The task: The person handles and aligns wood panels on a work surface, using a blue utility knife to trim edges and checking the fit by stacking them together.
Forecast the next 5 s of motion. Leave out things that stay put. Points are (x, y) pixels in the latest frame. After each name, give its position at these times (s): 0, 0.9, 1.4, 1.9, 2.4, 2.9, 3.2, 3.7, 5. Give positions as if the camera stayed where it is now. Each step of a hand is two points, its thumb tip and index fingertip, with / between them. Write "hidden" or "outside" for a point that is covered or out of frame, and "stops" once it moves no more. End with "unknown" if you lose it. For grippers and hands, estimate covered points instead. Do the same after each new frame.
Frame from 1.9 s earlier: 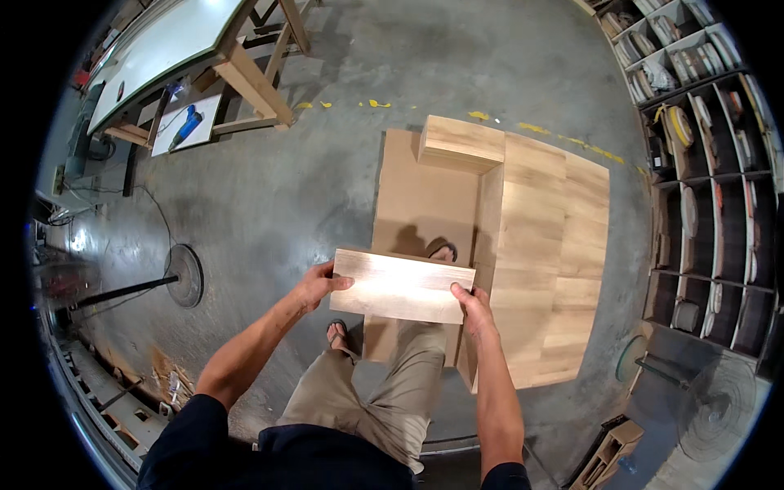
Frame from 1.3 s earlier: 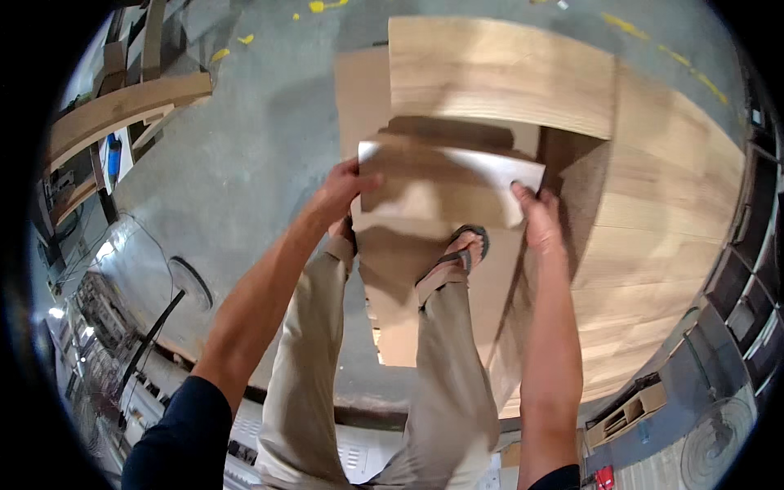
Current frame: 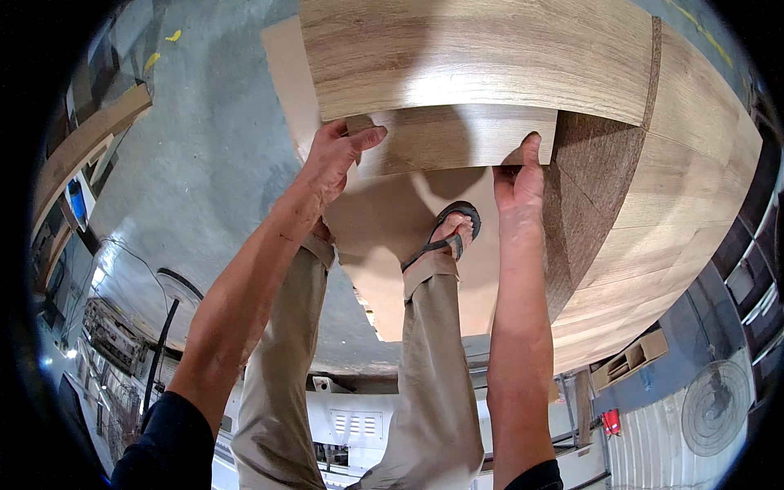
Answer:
stack of wood panels: (451, 138) (456, 131) (469, 130) stops
left hand: (383, 134)/(375, 128) (402, 130)/(390, 115) (288, 322)/(272, 313) (256, 340)/(251, 327) (284, 311)/(284, 291) (353, 62)/(332, 57) (372, 60)/(354, 72) (374, 60)/(356, 76) (377, 58)/(369, 64)
right hand: (538, 137)/(525, 131) (524, 148)/(502, 144) (460, 366)/(447, 363) (344, 413)/(345, 395) (374, 419)/(369, 418) (326, 437)/(323, 428) (323, 445)/(318, 435) (311, 440)/(306, 433) (314, 441)/(309, 432)

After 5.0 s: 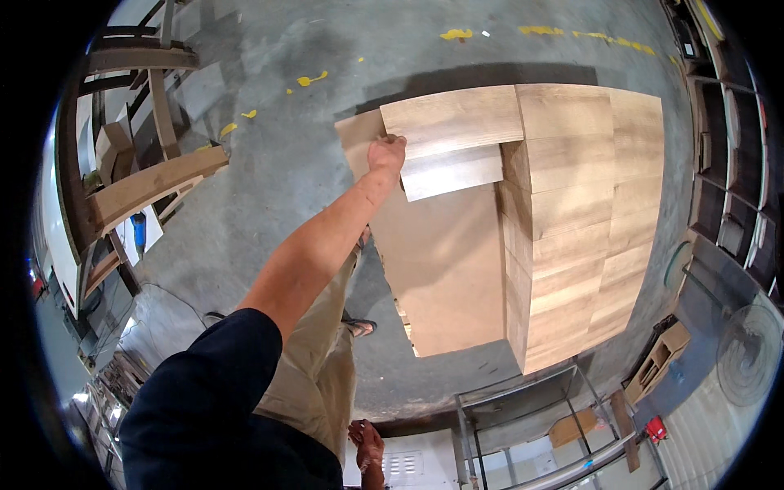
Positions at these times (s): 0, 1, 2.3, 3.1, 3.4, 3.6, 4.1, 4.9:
left hand: (404, 140)/(399, 143) (368, 237)/(363, 228) (397, 109)/(391, 101) (296, 344)/(294, 330) (338, 418)/(342, 406) (367, 454)/(373, 443) outside outside
right hand: (367, 425)/(361, 422) (366, 436)/(361, 431) (402, 155)/(395, 159) (312, 413)/(309, 407) (306, 413)/(306, 408) (335, 433)/(335, 427) outside outside

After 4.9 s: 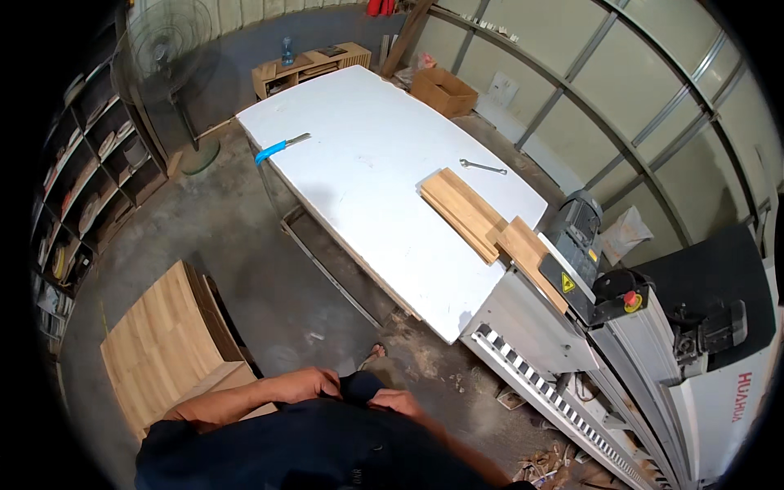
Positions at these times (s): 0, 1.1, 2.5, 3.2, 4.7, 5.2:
stack of wood panels: (462, 213) (462, 213) (463, 214) (469, 206) (467, 218) (446, 219)
left hand: (335, 411)/(341, 407) (321, 298)/(323, 298) (417, 195)/(410, 192) (489, 243)/(487, 243) (440, 195)/(432, 197) (398, 211)/(403, 198)
right hand: (374, 411)/(369, 406) (408, 395)/(404, 392) (484, 260)/(486, 264) (507, 262)/(500, 266) (488, 253)/(491, 260) (468, 271)/(496, 259)

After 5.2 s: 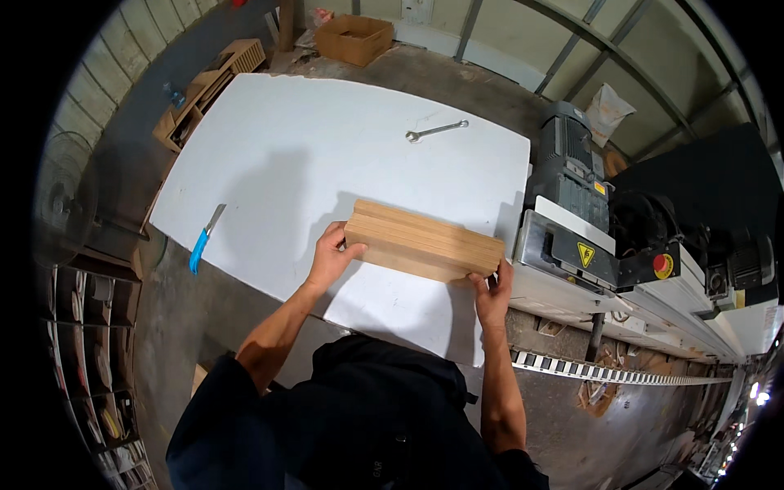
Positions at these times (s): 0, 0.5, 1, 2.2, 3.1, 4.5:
stack of wood panels: (423, 243) (420, 247) (418, 251) (421, 240) (427, 165) (406, 259)
left hand: (363, 246)/(360, 227) (361, 250)/(352, 215) (356, 256)/(347, 219) (367, 241)/(362, 203) (303, 214)/(273, 110) (351, 261)/(346, 225)
right hand: (471, 276)/(497, 250) (469, 279)/(492, 255) (472, 286)/(496, 257) (473, 271)/(487, 242) (575, 243)/(584, 188) (468, 279)/(475, 250)

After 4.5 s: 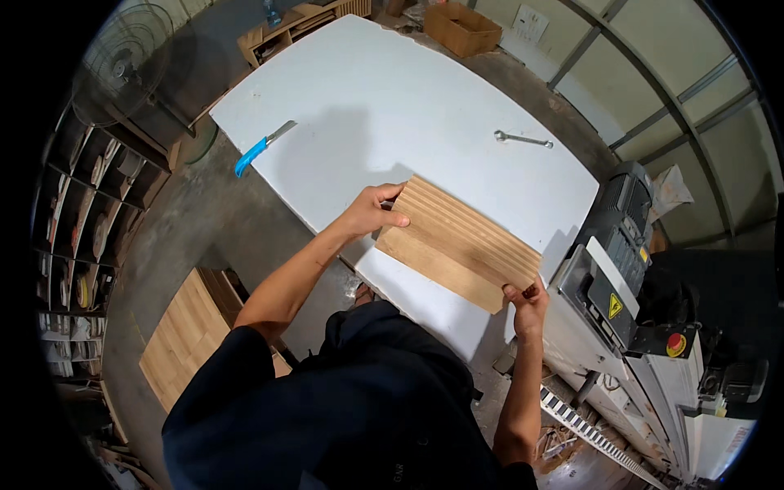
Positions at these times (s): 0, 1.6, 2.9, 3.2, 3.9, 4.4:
left hand: (408, 222)/(416, 188) (428, 227)/(419, 197) (423, 226)/(417, 199) (424, 226)/(417, 183) (407, 232)/(400, 186) (398, 233)/(405, 198)
right hand: (506, 286)/(523, 262) (460, 220)/(466, 202) (509, 277)/(522, 255) (499, 283)/(524, 255) (493, 286)/(524, 267) (502, 286)/(529, 265)

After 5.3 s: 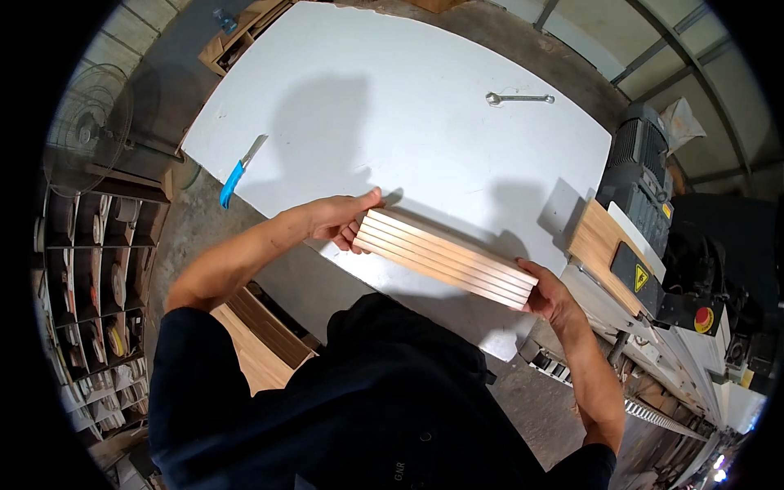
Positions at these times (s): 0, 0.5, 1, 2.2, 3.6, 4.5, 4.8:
stack of wood panels: (446, 256) (451, 241) (460, 224) (458, 222) (444, 207) (450, 234) (470, 211)
left hand: (379, 196)/(379, 215) (388, 250)/(390, 191) (407, 224)/(398, 173) (405, 216)/(394, 161) (333, 231)/(318, 122) (390, 237)/(384, 188) (428, 181)/(422, 170)
right hand: (522, 258)/(506, 268) (546, 256)/(518, 271) (504, 266)/(534, 239) (506, 265)/(536, 233) (546, 289)/(594, 231) (491, 278)/(521, 251) (520, 239)/(524, 236)

